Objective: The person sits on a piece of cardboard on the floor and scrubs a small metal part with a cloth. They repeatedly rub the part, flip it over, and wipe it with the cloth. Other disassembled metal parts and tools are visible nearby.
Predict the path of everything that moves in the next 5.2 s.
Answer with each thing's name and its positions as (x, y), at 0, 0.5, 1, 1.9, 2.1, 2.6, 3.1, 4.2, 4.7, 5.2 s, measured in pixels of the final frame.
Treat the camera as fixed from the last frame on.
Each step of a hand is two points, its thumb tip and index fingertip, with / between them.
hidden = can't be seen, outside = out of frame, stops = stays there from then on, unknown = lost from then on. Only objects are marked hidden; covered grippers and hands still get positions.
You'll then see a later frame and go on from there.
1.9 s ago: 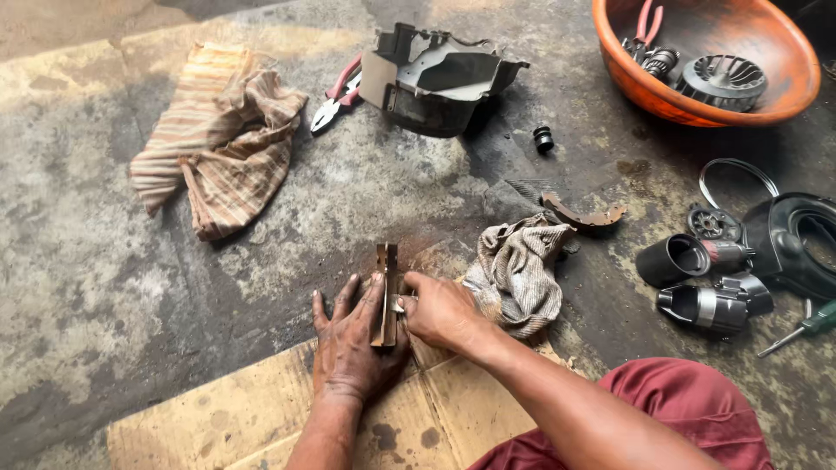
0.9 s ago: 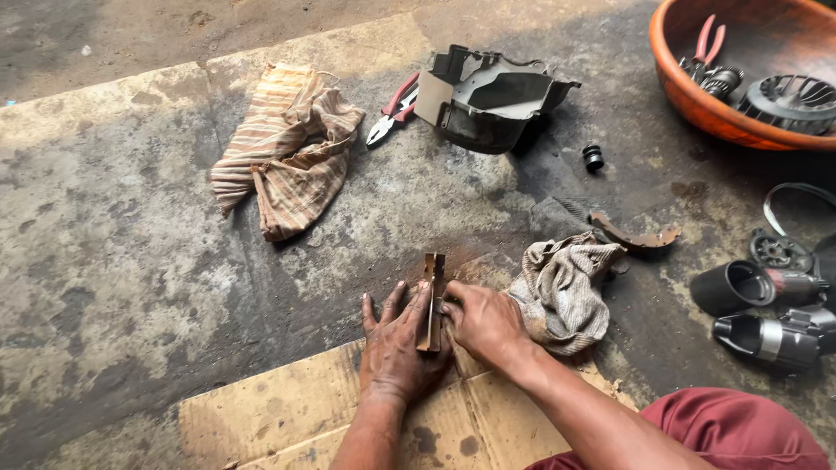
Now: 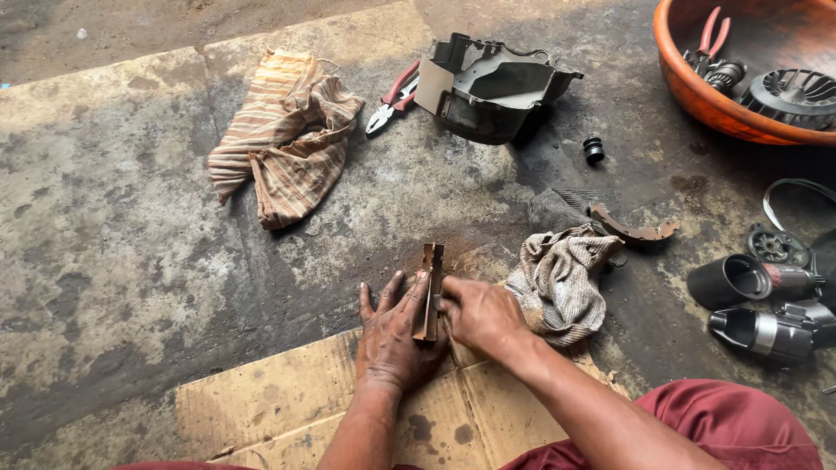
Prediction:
flat metal scraper blade: (440, 302) (448, 299) (439, 305) (438, 305) (438, 305) hidden hidden (436, 324) (432, 319) (435, 310)

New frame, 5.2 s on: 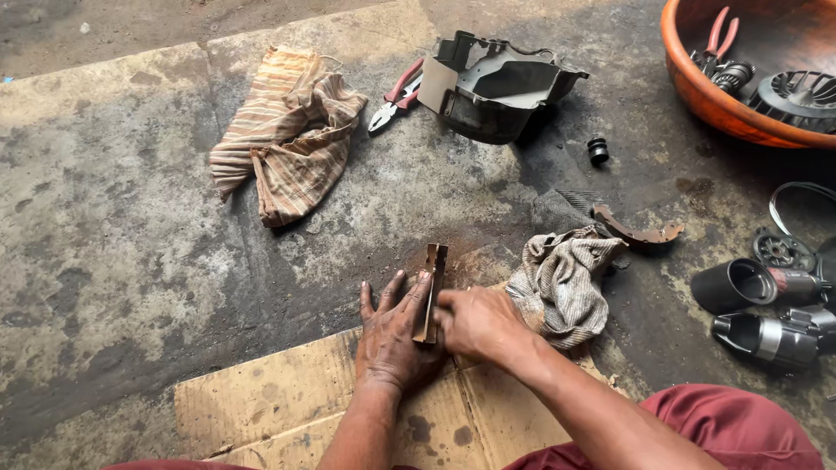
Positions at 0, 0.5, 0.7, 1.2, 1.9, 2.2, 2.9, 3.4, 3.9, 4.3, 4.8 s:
flat metal scraper blade: (439, 310) (441, 300) (442, 297) (449, 311) hidden hidden (446, 287) (508, 243) (512, 245) (509, 244) (489, 283)
right hand: (443, 315)/(443, 302) (445, 313)/(442, 305) (442, 311)/(441, 302) (436, 308)/(443, 300) (445, 312)/(448, 305) (448, 312)/(447, 299) (453, 289)/(455, 289) (519, 214)/(476, 232) (525, 208)/(482, 226) (516, 210)/(480, 227) (559, 261)/(581, 240)

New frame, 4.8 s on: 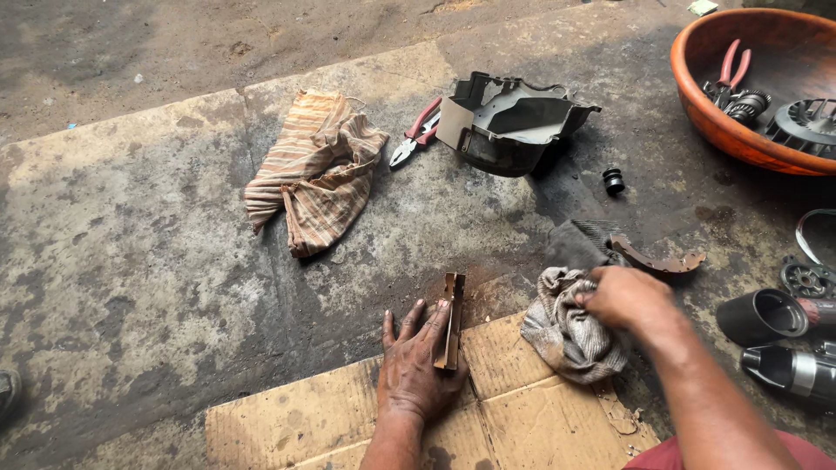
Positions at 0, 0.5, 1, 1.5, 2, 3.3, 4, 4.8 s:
rusty brake shoe: (451, 321) (448, 324) (437, 268) (411, 259) (436, 314) (449, 329) stops
flat metal scraper blade: (505, 314) (487, 350) (499, 267) (518, 257) (471, 304) (470, 316) hidden hidden
left hand: (458, 360)/(446, 299) (455, 364)/(442, 299) (429, 307)/(434, 258) (420, 296)/(420, 273) (443, 342)/(425, 290) (458, 354)/(444, 314) stops
right hand: (576, 291)/(598, 268) (507, 343)/(487, 338) (513, 276)/(509, 277) (529, 264)/(524, 257) (474, 310)/(471, 299) (470, 322)/(475, 326) (477, 328)/(455, 326) (462, 328)/(454, 325)

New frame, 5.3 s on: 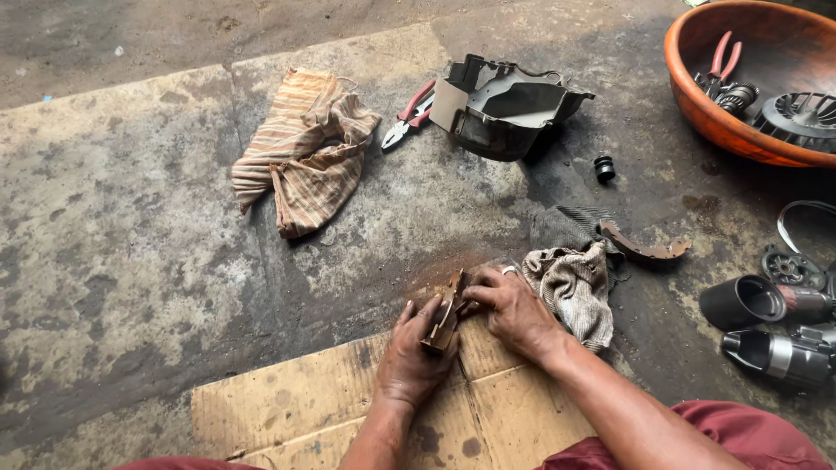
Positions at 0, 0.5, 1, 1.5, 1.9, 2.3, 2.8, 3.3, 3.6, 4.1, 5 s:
right hand: (476, 314)/(455, 309) (477, 323)/(466, 312) (469, 311)/(468, 305) (457, 308)/(464, 315) (457, 313)/(461, 308) (464, 313)/(466, 312) (460, 309)/(463, 308) (464, 309)/(465, 307) (464, 313)/(465, 306) (464, 312)/(464, 311) (471, 308)/(473, 299)

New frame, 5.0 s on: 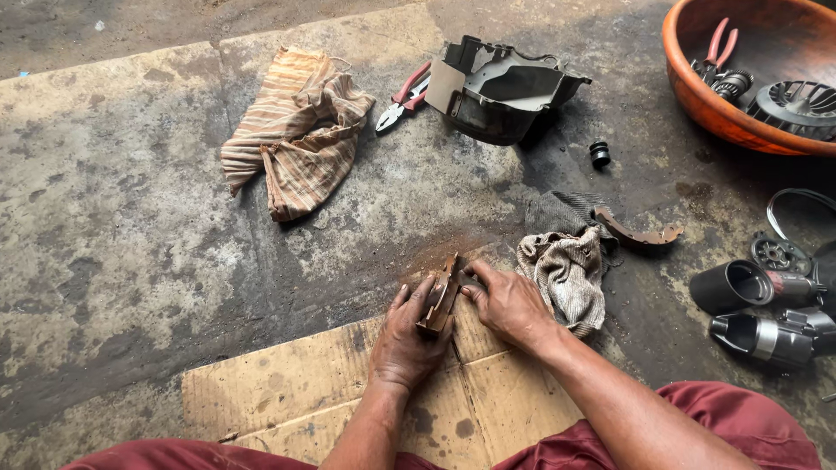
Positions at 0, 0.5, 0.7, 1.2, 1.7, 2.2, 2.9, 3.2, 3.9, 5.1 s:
right hand: (468, 291)/(470, 281) (470, 296)/(469, 303) (462, 291)/(467, 299) (483, 271)/(480, 274) (468, 287)/(474, 293) (482, 293)/(477, 304) (462, 289)/(473, 301) (464, 289)/(472, 299) (473, 284)/(471, 279) (450, 300)/(451, 294)

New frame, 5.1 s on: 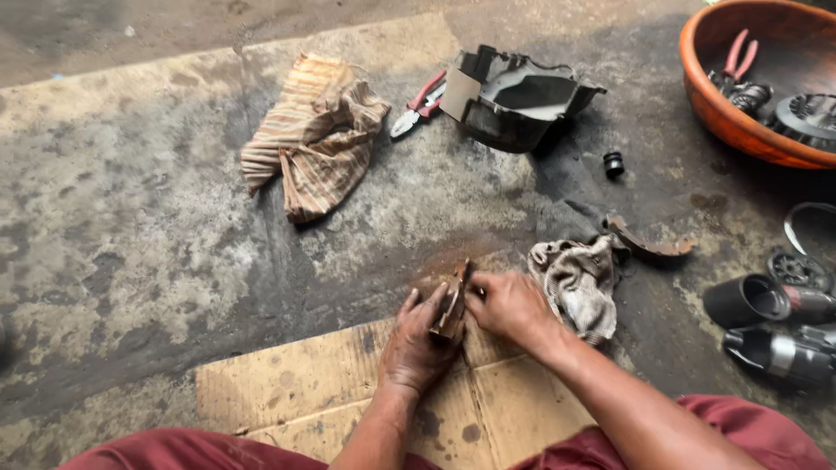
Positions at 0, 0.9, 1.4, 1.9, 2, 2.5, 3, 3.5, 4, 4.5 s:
flat metal scraper blade: (475, 291) (467, 292) (467, 298) (467, 301) (467, 299) hidden hidden hidden (462, 312) hidden
right hand: (459, 304)/(461, 298) (460, 300)/(462, 290) (476, 302)/(466, 293) (468, 304)/(457, 302) (470, 301)/(460, 297) (469, 302)/(453, 296) (457, 305)/(457, 303) (464, 298)/(467, 301) (473, 296)/(470, 292) (472, 301)/(469, 297)

